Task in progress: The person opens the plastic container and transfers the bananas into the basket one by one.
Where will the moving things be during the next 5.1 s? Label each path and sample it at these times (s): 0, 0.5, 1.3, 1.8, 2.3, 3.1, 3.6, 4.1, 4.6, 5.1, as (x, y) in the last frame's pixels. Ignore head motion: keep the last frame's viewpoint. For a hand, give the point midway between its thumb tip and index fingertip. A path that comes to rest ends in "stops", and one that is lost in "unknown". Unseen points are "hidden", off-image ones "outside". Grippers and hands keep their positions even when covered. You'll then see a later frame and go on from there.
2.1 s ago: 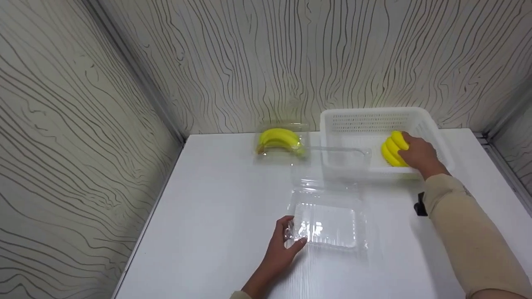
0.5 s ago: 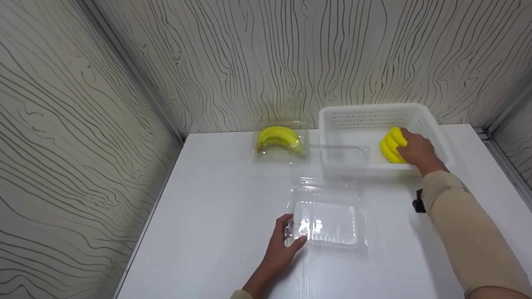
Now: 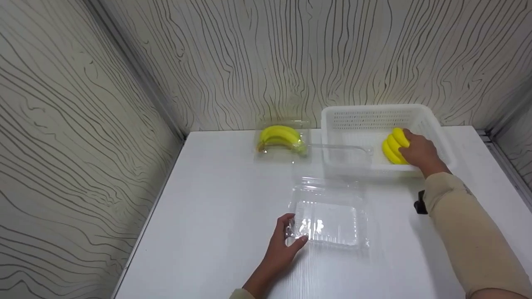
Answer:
clear plastic clamshell container: (327, 202) (328, 202) (327, 202) (328, 202) (328, 202) (329, 203) (328, 203) (328, 203) (321, 202) (308, 205)
left hand: (308, 230) (307, 231) (308, 230) (308, 230) (308, 231) (307, 231) (308, 230) (307, 231) (300, 233) (287, 235)
right hand: (410, 146) (411, 145) (410, 145) (413, 144) (408, 140) (379, 172) (371, 179) (370, 179) (361, 197) (346, 215)

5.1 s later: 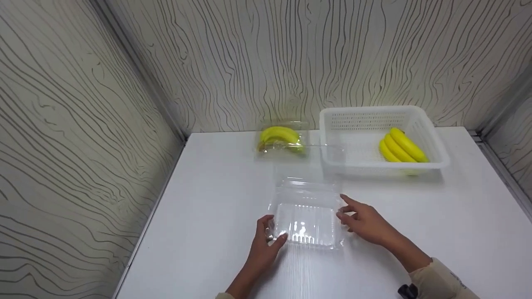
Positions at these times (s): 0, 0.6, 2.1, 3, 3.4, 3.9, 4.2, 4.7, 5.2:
clear plastic clamshell container: (307, 203) (275, 199) (229, 186) (222, 179) (220, 171) (222, 164) (215, 161) stops
left hand: (287, 231) (256, 228) (198, 224) (203, 213) (206, 205) (204, 196) (206, 198) (241, 199) (261, 177)
right hand: (344, 211) (312, 215) (255, 211) (261, 217) (297, 217) (325, 220) (326, 220) (327, 216) (327, 213)

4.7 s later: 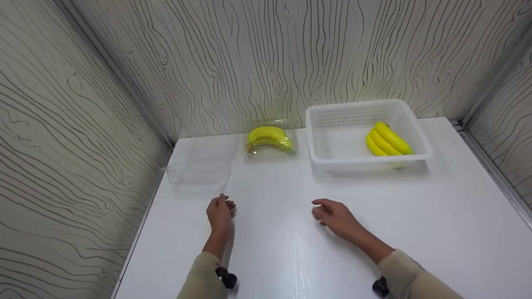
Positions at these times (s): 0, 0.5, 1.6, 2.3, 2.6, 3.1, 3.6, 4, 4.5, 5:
clear plastic clamshell container: (270, 140) (270, 140) (271, 137) (276, 149) (278, 158) (279, 165) (277, 164) (278, 168) (281, 177) (288, 187)
yellow banana bunch: (269, 135) (269, 135) (271, 133) (274, 144) (277, 152) (277, 159) (276, 158) (276, 161) (280, 170) (287, 180)
left hand: (232, 203) (251, 179) (254, 152) (253, 159) (254, 167) (255, 172) (256, 168) (257, 173) (259, 183) (266, 193)
right hand: (319, 214) (318, 211) (312, 211) (316, 203) (316, 188) (309, 170) (307, 167) (308, 171) (312, 181) (322, 192)

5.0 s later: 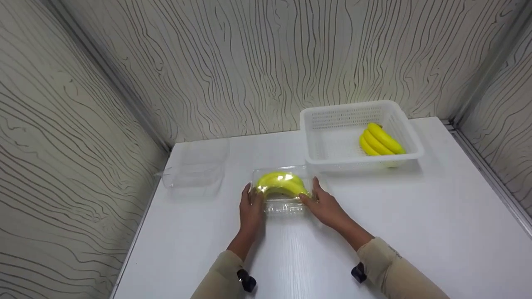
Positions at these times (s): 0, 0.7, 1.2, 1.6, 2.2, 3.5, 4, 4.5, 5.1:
clear plastic clamshell container: (282, 188) (299, 199) (308, 204) (314, 206) (317, 207) stops
yellow banana bunch: (281, 180) (297, 190) (306, 195) (313, 197) stops
left hand: (262, 194) (276, 206) (285, 210) (290, 213) (299, 220) stops
right hand: (316, 192) (333, 204) (342, 208) (349, 209) (353, 209) (354, 210) (333, 215) (323, 218) (321, 217)

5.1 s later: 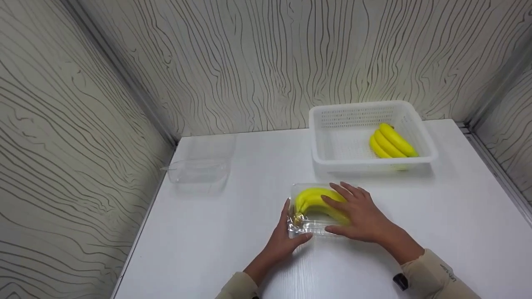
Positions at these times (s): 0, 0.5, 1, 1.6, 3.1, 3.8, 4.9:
right hand: (328, 219) (329, 218) (329, 219) (329, 218) (321, 219) (322, 216) (341, 222)

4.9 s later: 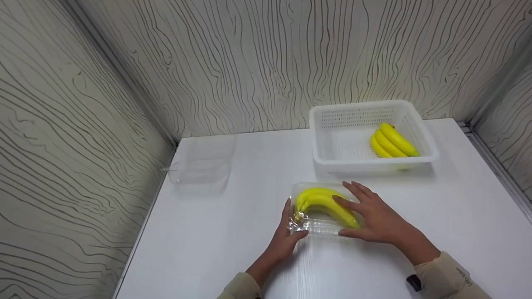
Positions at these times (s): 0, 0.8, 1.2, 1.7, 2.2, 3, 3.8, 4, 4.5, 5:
right hand: (342, 222) (342, 220) (343, 218) (343, 218) (343, 216) (343, 213) (343, 212) (343, 211) (343, 209) (351, 202)

